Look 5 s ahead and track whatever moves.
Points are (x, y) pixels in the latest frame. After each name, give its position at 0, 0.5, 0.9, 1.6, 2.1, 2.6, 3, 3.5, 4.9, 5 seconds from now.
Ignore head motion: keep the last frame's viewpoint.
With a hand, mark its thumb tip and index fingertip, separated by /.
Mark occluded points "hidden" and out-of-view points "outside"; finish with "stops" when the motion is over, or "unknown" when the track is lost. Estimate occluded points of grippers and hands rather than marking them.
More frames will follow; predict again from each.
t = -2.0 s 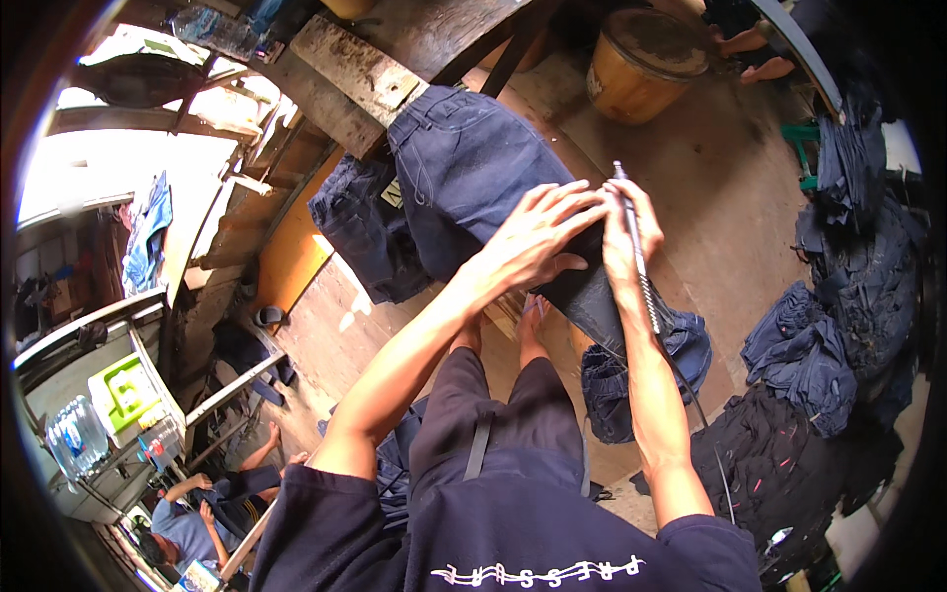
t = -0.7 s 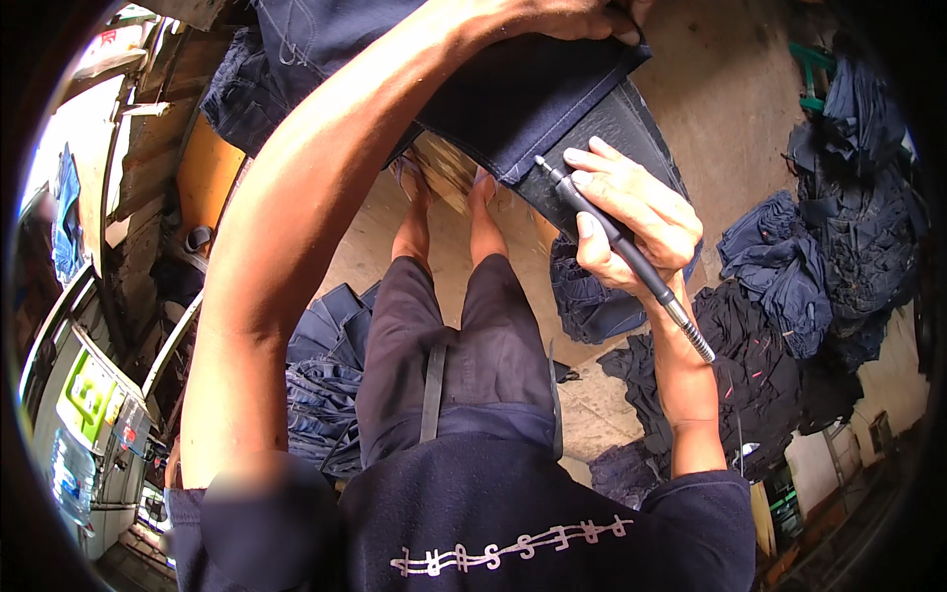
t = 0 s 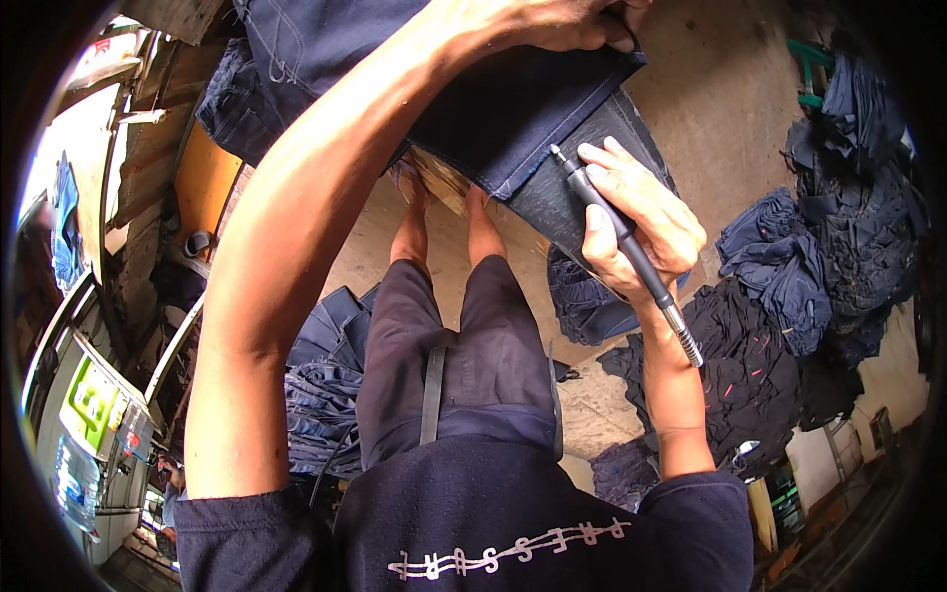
black rotary grinder handpiece: (616, 231) (628, 217) (602, 244) (636, 234) (604, 259) (600, 261) (611, 255) (621, 247) stops
dark blue denim shorts: (451, 77) (452, 76) (450, 76) (428, 55) (448, 68) (443, 82) (445, 88) (445, 80) stops
left hand: (614, 34)/(620, 23) (617, 36)/(620, 22) (619, 32)/(627, 7) (482, 204)/(476, 194) (485, 184)/(478, 173) stops
right hand: (594, 203)/(595, 165) (612, 185)/(611, 148) (589, 218)/(584, 187) (623, 204)/(627, 171) (582, 231)/(583, 203) (584, 234)/(580, 201) (597, 224)/(595, 190) (607, 213)/(609, 181) stops

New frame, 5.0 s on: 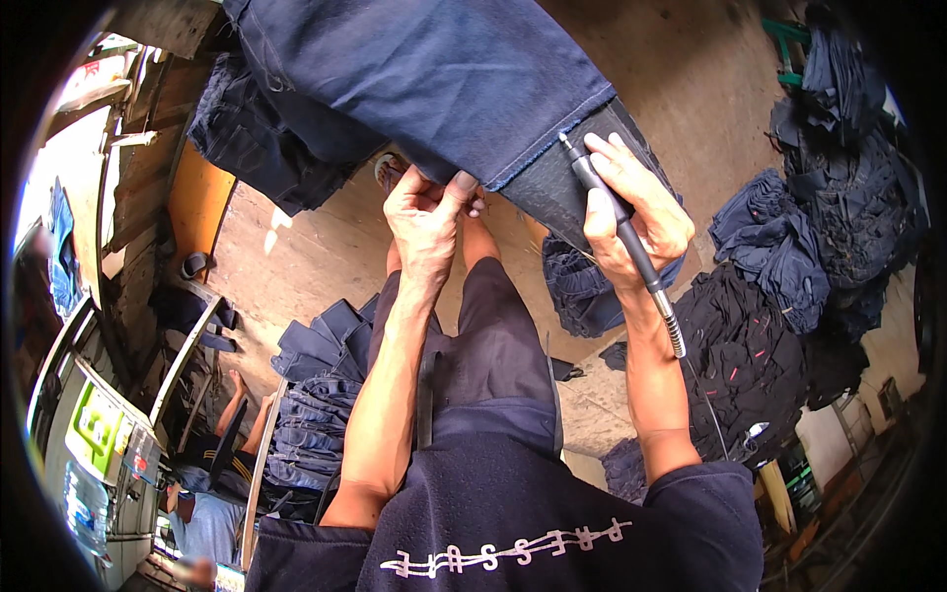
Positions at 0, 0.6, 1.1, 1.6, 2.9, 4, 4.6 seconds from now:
black rotary grinder handpiece: (616, 216) (710, 236) (660, 165) (711, 245) (557, 193) (604, 121) (593, 109)
dark blue denim shorts: (429, 77) (407, 30) (417, 45) (573, 146) (440, 31) (445, 47) (437, 54)
worn wooden block with a hole: hidden outside outside outside outside outside (294, 37)
left hand: (469, 175)/(463, 165) (345, 153)/(316, 130) (284, 32)/(278, 16) (430, 85)/(402, 75) outside (310, 13)/outside (311, 38)/(302, 22)
right hand: (601, 188)/(597, 153) (725, 200)/(712, 167) (607, 118)/(640, 99) (699, 207)/(707, 199) (512, 131)/(577, 112) (560, 72)/(589, 54) (544, 70)/(567, 46)

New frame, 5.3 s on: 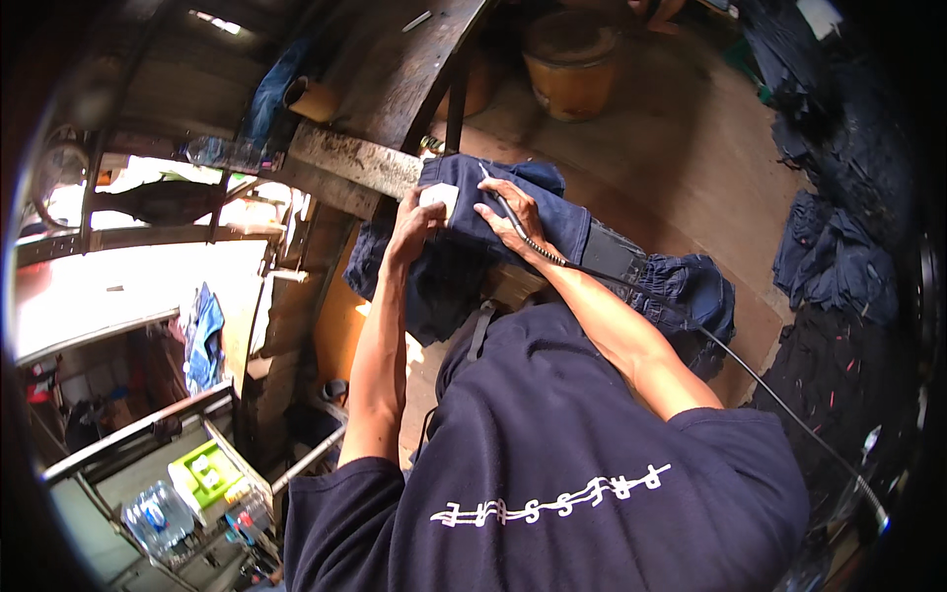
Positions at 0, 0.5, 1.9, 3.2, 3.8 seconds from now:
black rotary grinder handpiece: (505, 206) (505, 198) (476, 226) (463, 230) (463, 229)
dark blue denim shorts: (503, 210) (503, 209) (461, 197) stops
worn wooden block with a hole: (440, 201) (443, 214) (400, 204) (405, 212) (405, 212)
left hand: (444, 206)/(438, 193) (444, 217)/(440, 197) (443, 222)/(435, 187) stops
right hand: (477, 206)/(482, 184) (480, 198)/(487, 180) (470, 222)/(460, 210) (464, 229)/(454, 214) (463, 229)/(453, 215)

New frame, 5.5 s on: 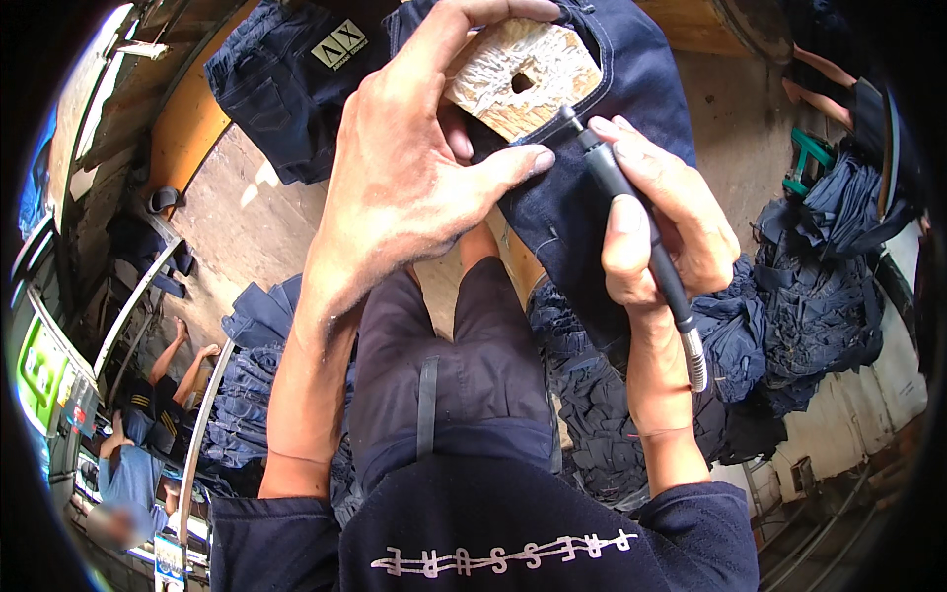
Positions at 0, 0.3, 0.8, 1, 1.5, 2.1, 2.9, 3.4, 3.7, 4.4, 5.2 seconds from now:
black rotary grinder handpiece: (632, 216) (625, 193) (694, 165) (664, 166) (657, 167) (656, 162) (653, 164) (707, 276) (708, 277) (586, 241) (629, 331)
dark blue denim shorts: (599, 163) (593, 150) (596, 140) (579, 142) (583, 146) (579, 152) (579, 156) (563, 128) (563, 128) (560, 48) (538, 118)
worn wooden block with a hole: (522, 80) (517, 61) (527, 50) (533, 43) (531, 44) (530, 40) (529, 45) hidden hidden hidden hidden
left hand: (557, 136)/outside (552, 124)/outside (559, 130)/(546, 2) (563, 105)/outside (556, 108)/outside (575, 118)/outside (574, 121)/outside unknown
right hand: (625, 188)/(623, 133) (621, 170)/(615, 119) (696, 153)/(693, 97) (661, 152)/(651, 97) (646, 151)/(640, 96) (646, 152)/(639, 96) (647, 154)/(638, 96) (721, 290)/(728, 236) (731, 273)/(719, 217) (539, 196)/(560, 169) (617, 303)/(627, 284)

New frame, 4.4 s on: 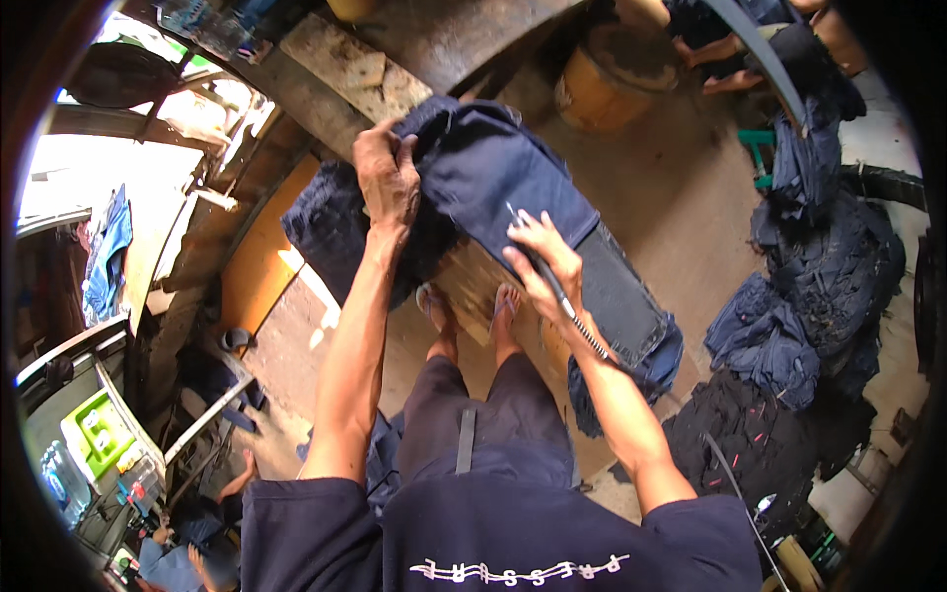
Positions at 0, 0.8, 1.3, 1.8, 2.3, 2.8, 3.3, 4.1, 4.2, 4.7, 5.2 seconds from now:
black rotary grinder handpiece: (543, 266) (596, 312) (590, 317) (594, 314) (600, 308) (594, 312) (606, 304) (605, 302) (606, 300) (617, 291) (615, 292)
dark blue denim shorts: (496, 178) (504, 218) (503, 220) (504, 224) (504, 223) (505, 222) (494, 215) (500, 221) stops
left hand: (413, 140)/(396, 125) (542, 288)/(526, 273) (539, 292)/(527, 275) (540, 293)/(527, 276) (539, 293)/(527, 280) (540, 295)/(526, 282) (522, 288)/(519, 272) stops
right hand: (511, 252)/(514, 234) (582, 300)/(579, 283) (575, 306)/(571, 292) (580, 301)/(577, 285) (587, 294)/(585, 276) (584, 299)/(579, 283) (593, 292)/(590, 273) (593, 291)/(590, 271) (596, 288)/(593, 268) (605, 278)/(603, 258) (606, 277)/(605, 256)

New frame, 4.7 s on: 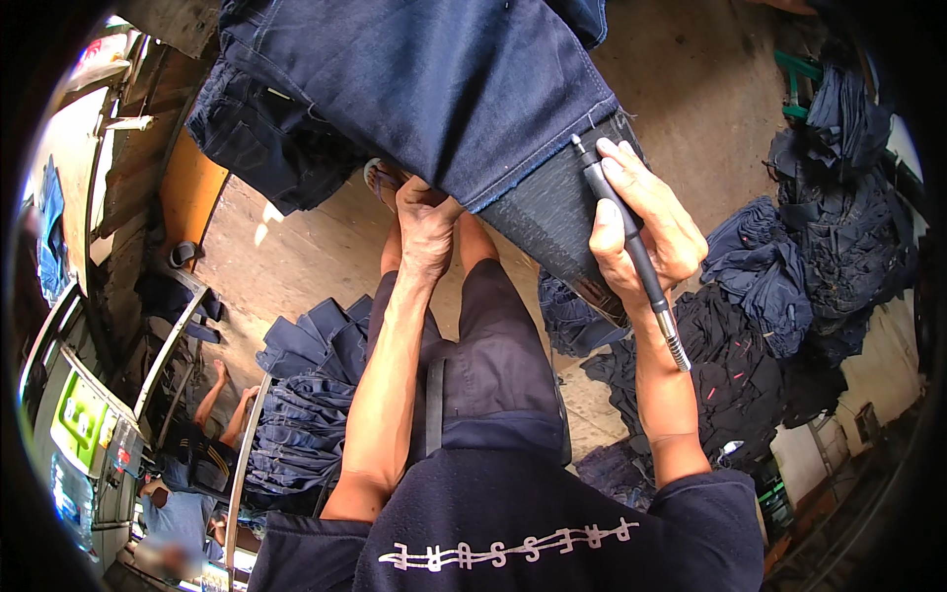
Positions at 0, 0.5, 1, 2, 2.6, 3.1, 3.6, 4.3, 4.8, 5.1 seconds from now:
black rotary grinder handpiece: (626, 228) (623, 229) (600, 248) (701, 230) (592, 249) (686, 244) (587, 197) (467, 200) stops
dark blue denim shorts: (429, 81) (432, 86) (441, 92) (419, 47) (456, 69) (486, 116) (498, 93) (472, 76) stops
left hand: (471, 190)/(463, 164) (471, 191)/(466, 161) (472, 184)/(468, 166) (387, 192)/(398, 137) (394, 142)/(366, 136) (588, 98)/(615, 41) (426, 122)/(379, 13) (398, 143)/(380, 6) (395, 141)/(378, 6) unknown
right hand: (608, 198)/(610, 162) (610, 196)/(614, 158) (580, 220)/(576, 186) (714, 188)/(695, 142) (577, 220)/(592, 218) (661, 200)/(681, 192) (541, 140)/(550, 91) (444, 168)/(433, 142) (439, 167)/(431, 140) (443, 160)/(436, 131)

